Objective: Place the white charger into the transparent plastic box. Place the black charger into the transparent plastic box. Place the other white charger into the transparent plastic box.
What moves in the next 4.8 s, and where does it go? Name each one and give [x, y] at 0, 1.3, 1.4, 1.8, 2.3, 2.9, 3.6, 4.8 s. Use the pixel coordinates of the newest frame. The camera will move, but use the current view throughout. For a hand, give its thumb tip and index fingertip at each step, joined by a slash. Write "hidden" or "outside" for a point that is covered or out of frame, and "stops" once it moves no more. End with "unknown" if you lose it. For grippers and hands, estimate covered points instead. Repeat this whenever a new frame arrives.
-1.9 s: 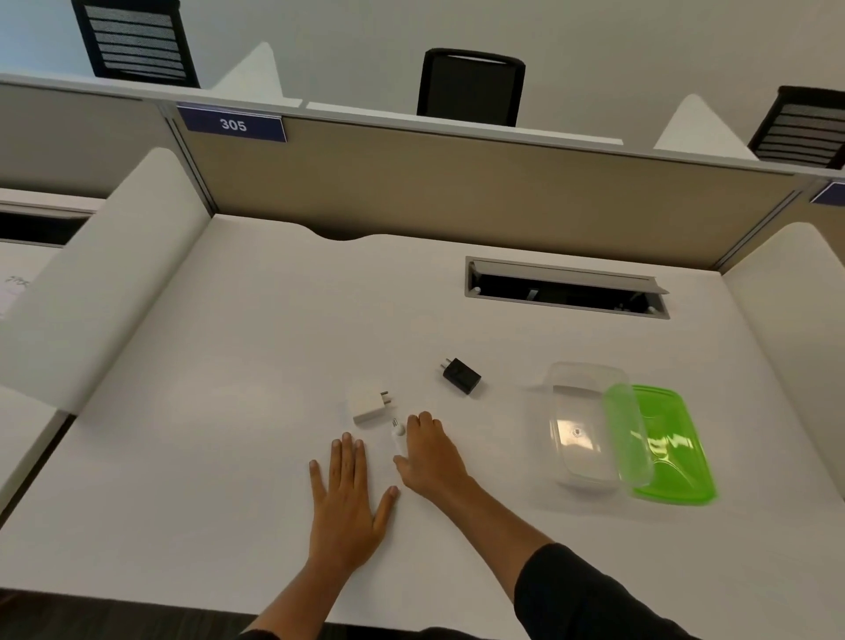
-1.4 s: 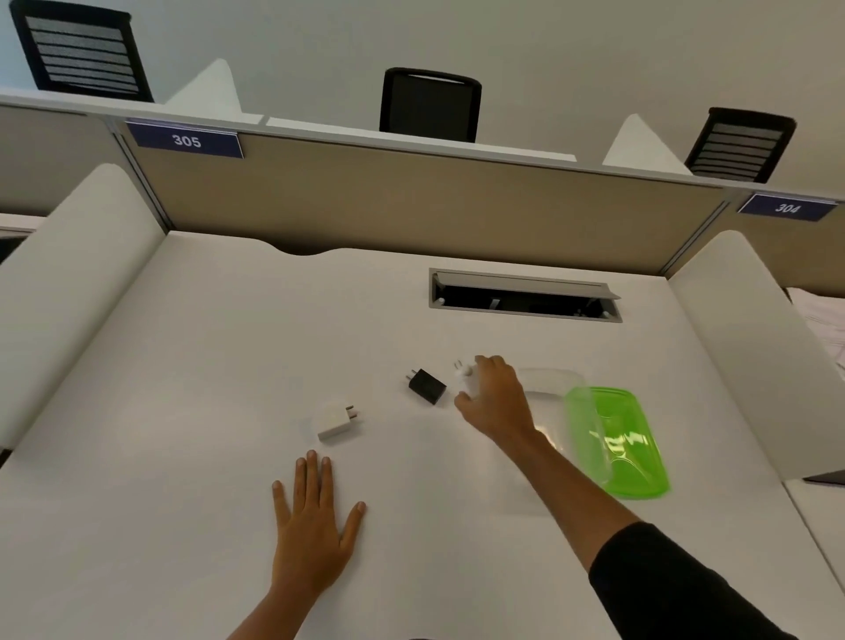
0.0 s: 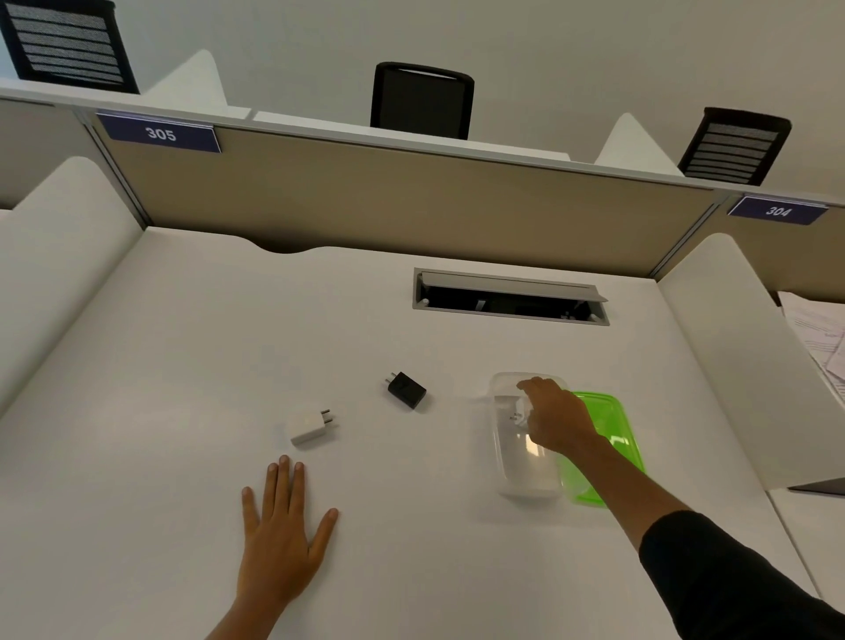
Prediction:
black charger: [407, 389] [408, 377] [418, 366] [522, 369] [518, 436] stops
larger white charger: [308, 426] [308, 426] [308, 426] [308, 426] [308, 426] [308, 426] [308, 426] [483, 377]
right hand: [536, 417]/[524, 384] [409, 387]/[419, 371] [418, 375]/[428, 363] [517, 381]/[529, 371] [520, 446]/[525, 429] [516, 437]/[512, 420] [337, 430]/[331, 385] [481, 394]/[487, 365]

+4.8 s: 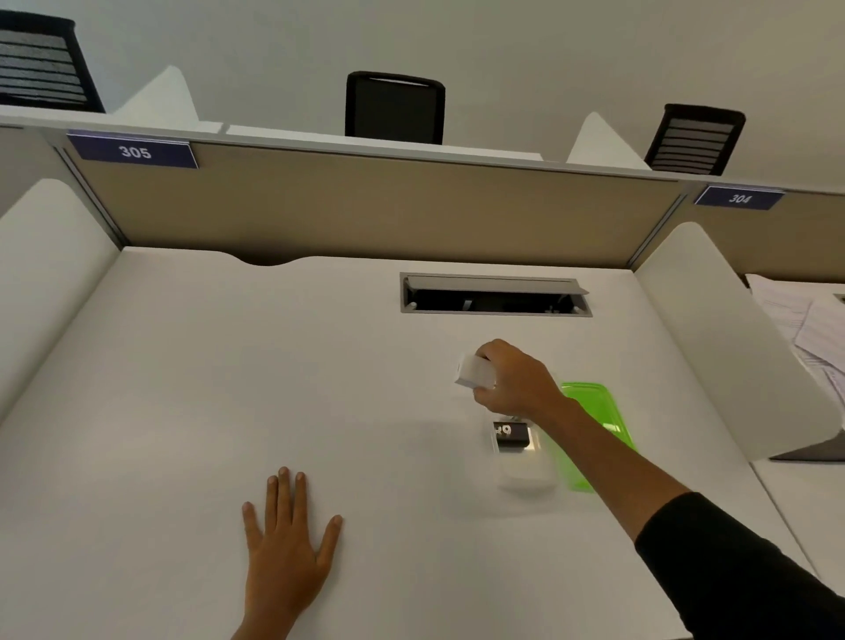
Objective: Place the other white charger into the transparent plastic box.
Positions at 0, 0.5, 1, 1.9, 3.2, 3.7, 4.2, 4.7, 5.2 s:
small white charger: [523, 404] [523, 404] [523, 404] [523, 404] [523, 404] [499, 401] [413, 403] [388, 414] [387, 423]
black charger: [512, 434] [512, 434] [512, 434] [512, 434] [512, 434] [491, 431] [428, 434] [413, 441] [413, 445]
larger white charger: [477, 373] [533, 434] [523, 459] [524, 463] [529, 464] [513, 456] [461, 438] [444, 430] [444, 434]
transparent plastic box: [528, 438] [528, 438] [528, 438] [528, 438] [530, 428] [505, 421] [435, 419] [412, 424] [413, 428]
left hand: [334, 521]/[296, 479] [335, 522]/[297, 479] [335, 523]/[298, 480] [335, 522]/[298, 480] [488, 400]/[479, 380] [465, 408]/[448, 376] [403, 436]/[368, 415] [387, 456]/[349, 447] [384, 462]/[350, 454]
right hand: [476, 391]/[480, 362] [541, 457]/[539, 425] [537, 474]/[534, 450] [535, 476]/[530, 440] [571, 471]/[580, 468] [559, 452]/[560, 448] [498, 405]/[490, 403] [470, 385]/[462, 380] [474, 389]/[466, 382]

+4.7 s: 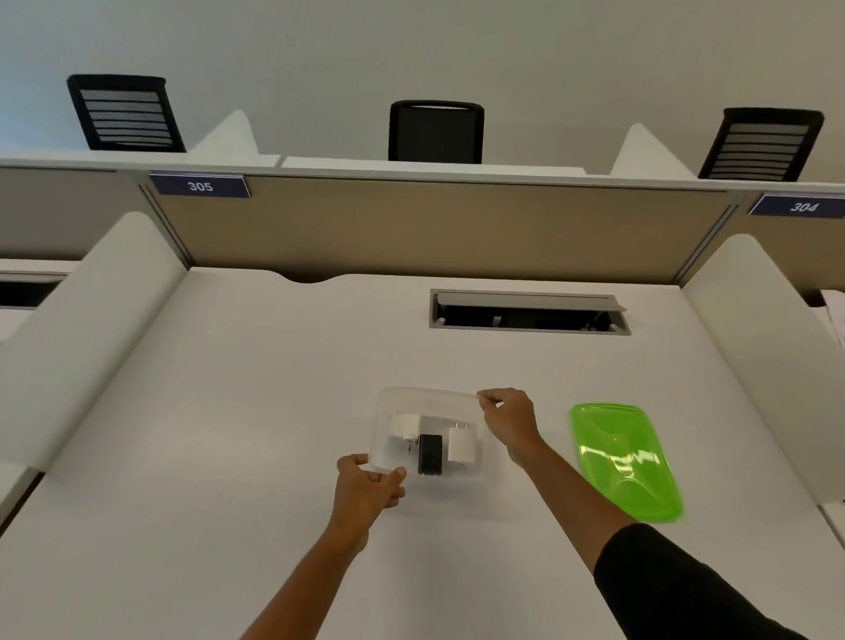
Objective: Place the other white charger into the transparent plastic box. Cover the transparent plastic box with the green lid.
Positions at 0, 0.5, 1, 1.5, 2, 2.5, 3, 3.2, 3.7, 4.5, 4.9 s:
green plastic lid: [625, 461] [625, 461] [625, 461] [627, 459] [574, 369] [467, 386] [431, 409] [433, 423] [437, 430] [432, 435] [432, 436]
left hand: [402, 467]/[368, 456] [399, 472]/[369, 463] [420, 494]/[370, 452] [417, 504]/[375, 457] [417, 485]/[374, 441] [403, 417]/[370, 387] [373, 442]/[371, 433] [376, 452]/[376, 448] [383, 453]/[384, 443] [381, 456]/[372, 444] [376, 462]/[376, 455]
right hand: [489, 401]/[482, 396] [493, 405]/[486, 399] [561, 455]/[567, 440] [595, 474]/[596, 472] [595, 406]/[598, 398] [518, 361]/[508, 353] [482, 389]/[486, 370] [482, 414]/[495, 391] [480, 409]/[494, 395] [476, 413]/[489, 403] [476, 414]/[485, 410]

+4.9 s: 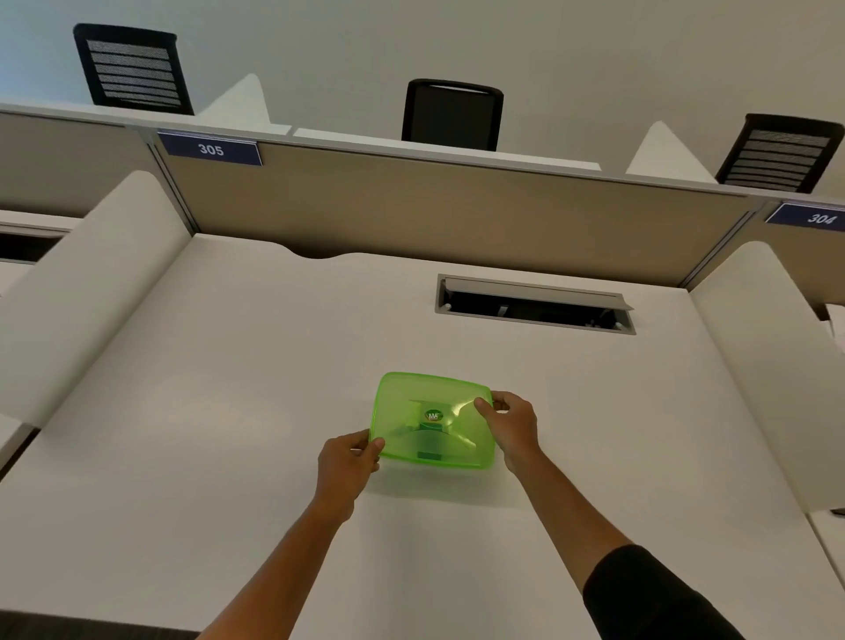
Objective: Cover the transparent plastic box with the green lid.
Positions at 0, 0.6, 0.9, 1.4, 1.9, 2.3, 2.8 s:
transparent plastic box: [432, 430] [432, 429] [435, 426] [433, 428] [434, 428] [432, 428] [441, 388]
green plastic lid: [433, 420] [434, 420] [435, 418] [433, 419] [435, 420] [432, 420] [442, 378]
left hand: [377, 441]/[376, 434] [384, 390]/[390, 394] [387, 374]/[380, 398] [385, 375]/[384, 404] [382, 377]/[378, 405] [376, 421]/[379, 421] [386, 391]/[399, 401]
right hand: [480, 401]/[488, 397] [489, 390]/[485, 390] [489, 390]/[489, 391] [490, 388]/[487, 401] [489, 389]/[483, 395] [490, 420]/[488, 422] [493, 385]/[497, 385]

